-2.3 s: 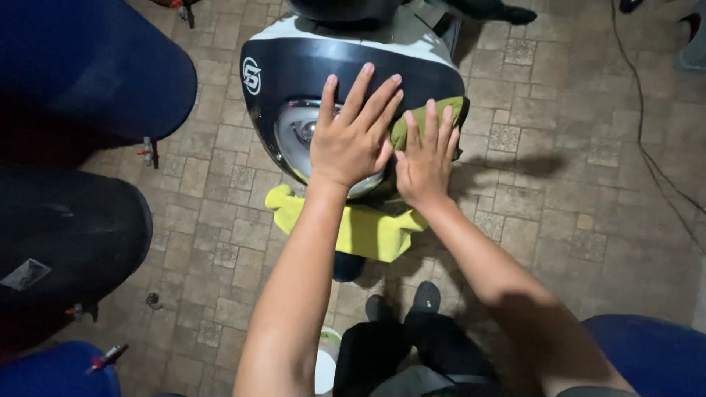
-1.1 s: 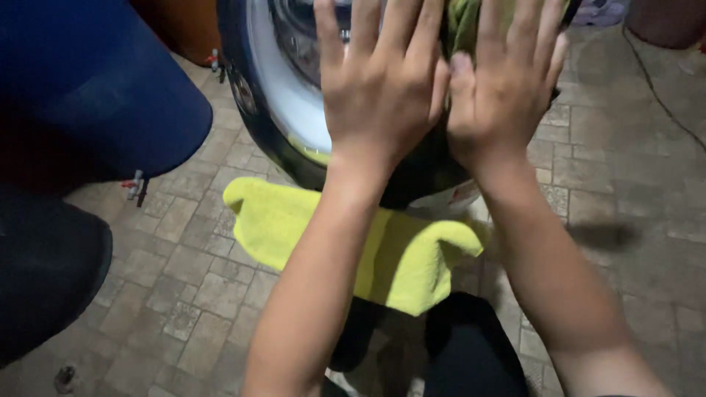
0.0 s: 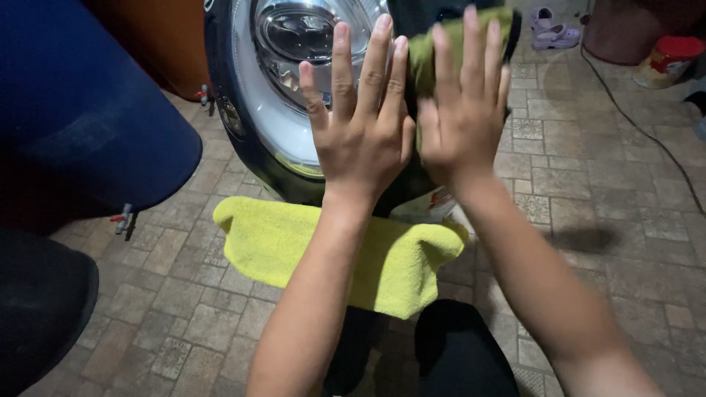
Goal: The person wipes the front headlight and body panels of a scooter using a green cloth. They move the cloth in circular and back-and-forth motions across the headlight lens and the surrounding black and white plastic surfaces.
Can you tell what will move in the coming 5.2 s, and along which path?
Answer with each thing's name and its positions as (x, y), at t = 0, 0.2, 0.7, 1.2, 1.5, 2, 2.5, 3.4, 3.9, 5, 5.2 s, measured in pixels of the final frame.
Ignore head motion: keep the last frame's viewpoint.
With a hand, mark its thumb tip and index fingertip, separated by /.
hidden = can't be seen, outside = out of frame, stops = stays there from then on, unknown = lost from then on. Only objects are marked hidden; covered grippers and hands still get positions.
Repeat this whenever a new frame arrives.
olive green cloth: (461, 64) (460, 96) (463, 94) (460, 45) (459, 81) (458, 96) (461, 42) (462, 87) (463, 68) (469, 59) (471, 75)
left hand: (414, 103)/(401, 36) (406, 100)/(401, 35) (412, 103)/(402, 37) (407, 104)/(403, 38) (409, 102)/(401, 37) (409, 102)/(399, 37) (404, 104)/(399, 38) (405, 103)/(400, 38) (407, 101)/(401, 36) (427, 72)/(419, 19) (421, 68)/(419, 17)
right hand: (420, 105)/(439, 29) (420, 129)/(438, 69) (422, 134)/(440, 71) (428, 70)/outside (424, 114)/(441, 48) (422, 130)/(443, 72) (428, 65)/outside (432, 113)/(452, 52) (433, 86)/(459, 19) (439, 83)/(461, 15) (438, 105)/(460, 44)

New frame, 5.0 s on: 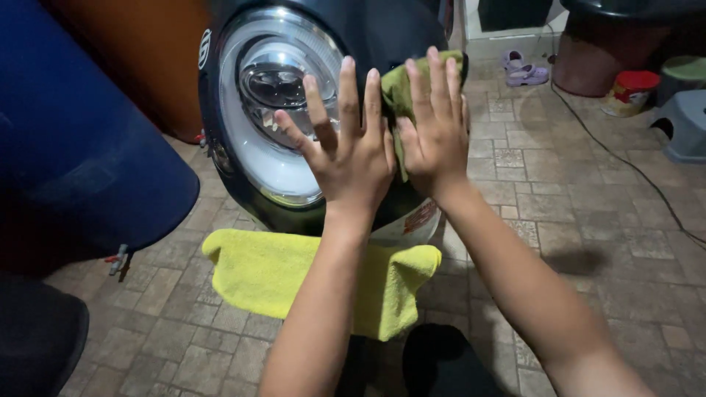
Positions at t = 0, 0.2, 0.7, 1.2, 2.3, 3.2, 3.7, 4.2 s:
olive green cloth: (424, 99) (426, 113) (427, 112) (425, 96) (425, 98) (424, 101) (421, 85) (422, 88)
right hand: (401, 120)/(412, 65) (402, 138)/(413, 88) (403, 140)/(416, 88) (410, 110)/(417, 56) (405, 110)/(419, 55) (404, 120)/(416, 65) (405, 97)/(411, 42) (402, 100)/(412, 44)

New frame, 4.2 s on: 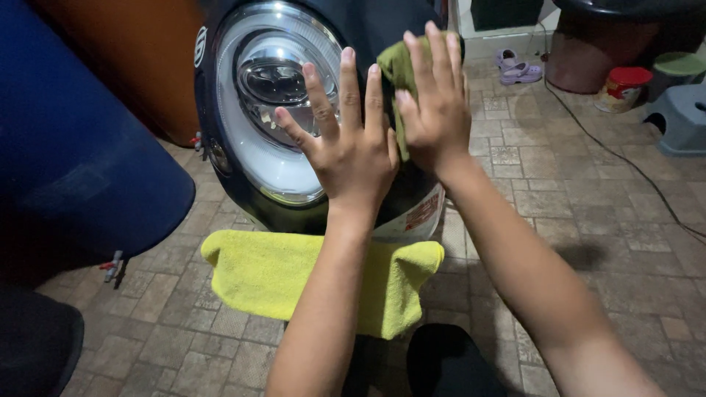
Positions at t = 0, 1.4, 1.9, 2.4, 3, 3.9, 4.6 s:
olive green cloth: (420, 83) (413, 92) (409, 100) (406, 120) (405, 123) (404, 113) (405, 107)
left hand: (391, 112)/(373, 68) (350, 118)/(341, 62) (351, 118)/(339, 58) (347, 118)/(338, 60) (348, 117)/(339, 61) stops
right hand: (400, 95)/(410, 38) (379, 88)/(393, 30) (372, 102)/(379, 47) (371, 144)/(381, 88) (366, 146)/(378, 94) (369, 126)/(378, 72) (367, 122)/(378, 64)

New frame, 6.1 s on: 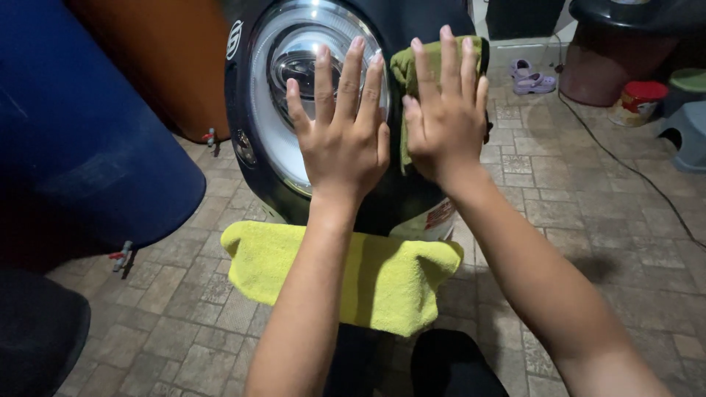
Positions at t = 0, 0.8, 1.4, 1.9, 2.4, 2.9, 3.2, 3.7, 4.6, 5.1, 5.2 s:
olive green cloth: (440, 94) (441, 94) (437, 109) (440, 119) (436, 96) (433, 125) (435, 108) (437, 87) (410, 30) outside outside
left hand: (388, 117)/(379, 57) (385, 117)/(379, 57) (383, 120)/(379, 58) (384, 118)/(378, 58) (383, 117)/(377, 59) (384, 116)/(376, 57) (385, 119)/(378, 59) (384, 117)/(378, 57) (362, 35)/outside outside outside
right hand: (406, 102)/(417, 42) (409, 106)/(417, 46) (408, 133)/(412, 70) (408, 144)/(417, 86) (400, 108)/(409, 49) (394, 150)/(404, 101) (396, 133)/(406, 74) (405, 97)/(412, 36) (374, 49)/outside (363, 16)/outside (363, 10)/outside

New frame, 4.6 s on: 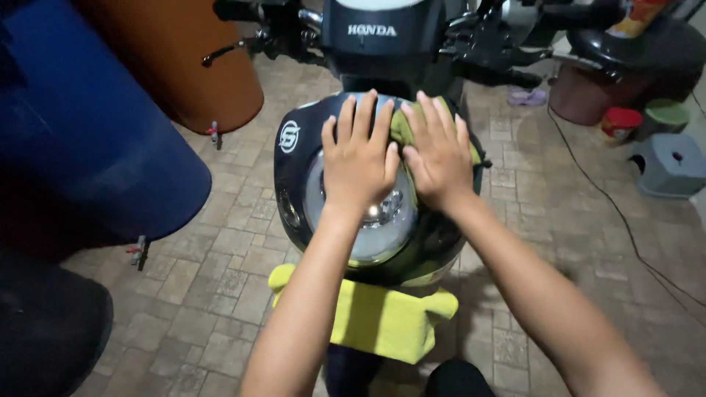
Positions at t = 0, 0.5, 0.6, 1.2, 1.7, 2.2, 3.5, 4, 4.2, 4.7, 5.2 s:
olive green cloth: (434, 138) (427, 110) (425, 106) (421, 92) (426, 90) (427, 115) (404, 103) (408, 84) (388, 121) (375, 83) (362, 110)
left hand: (395, 145)/(391, 103) (388, 122)/(380, 76) (384, 116)/(374, 69) (378, 101)/(369, 57) (384, 91)/(377, 52) (383, 106)/(377, 57) (366, 110)/(372, 55) (389, 102)/(405, 47) (364, 151)/(378, 100) (363, 114)/(363, 65) (348, 145)/(348, 98)
right hand: (403, 149)/(404, 106) (396, 125)/(401, 79) (397, 124)/(402, 78) (389, 103)/(396, 57) (391, 109)/(399, 63) (399, 130)/(408, 87) (402, 113)/(426, 70) (408, 116)/(425, 66) (383, 161)/(400, 107) (373, 112)/(386, 59) (356, 142)/(369, 83)

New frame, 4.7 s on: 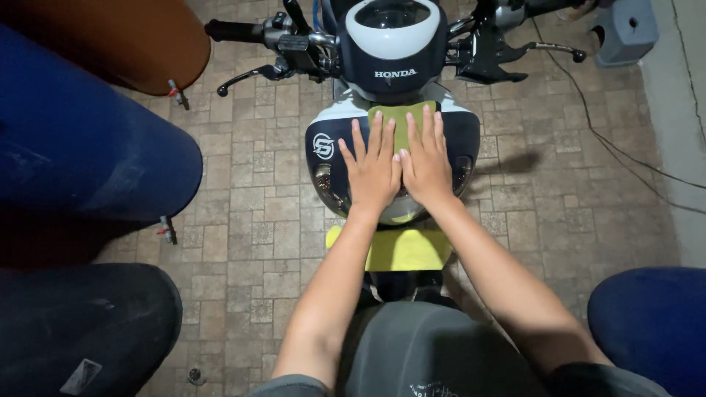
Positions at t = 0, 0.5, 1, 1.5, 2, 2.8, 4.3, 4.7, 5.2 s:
olive green cloth: (403, 132) (396, 152) (391, 154) (385, 132) (384, 149) (366, 153) (333, 148) (331, 148) (336, 132)
left hand: (398, 156)/(392, 122) (390, 177)/(384, 144) (382, 179)/(375, 143) (377, 157)/(367, 120) (377, 175)/(368, 140) (381, 172)/(370, 137) (354, 167)/(340, 128) (353, 164)/(340, 132) (354, 151)/(351, 117)
right hand: (403, 150)/(408, 115) (396, 175)/(401, 137) (388, 179)/(393, 140) (382, 155)/(387, 115) (382, 174)/(388, 135) (378, 158)/(379, 130) (348, 149)/(361, 118) stops

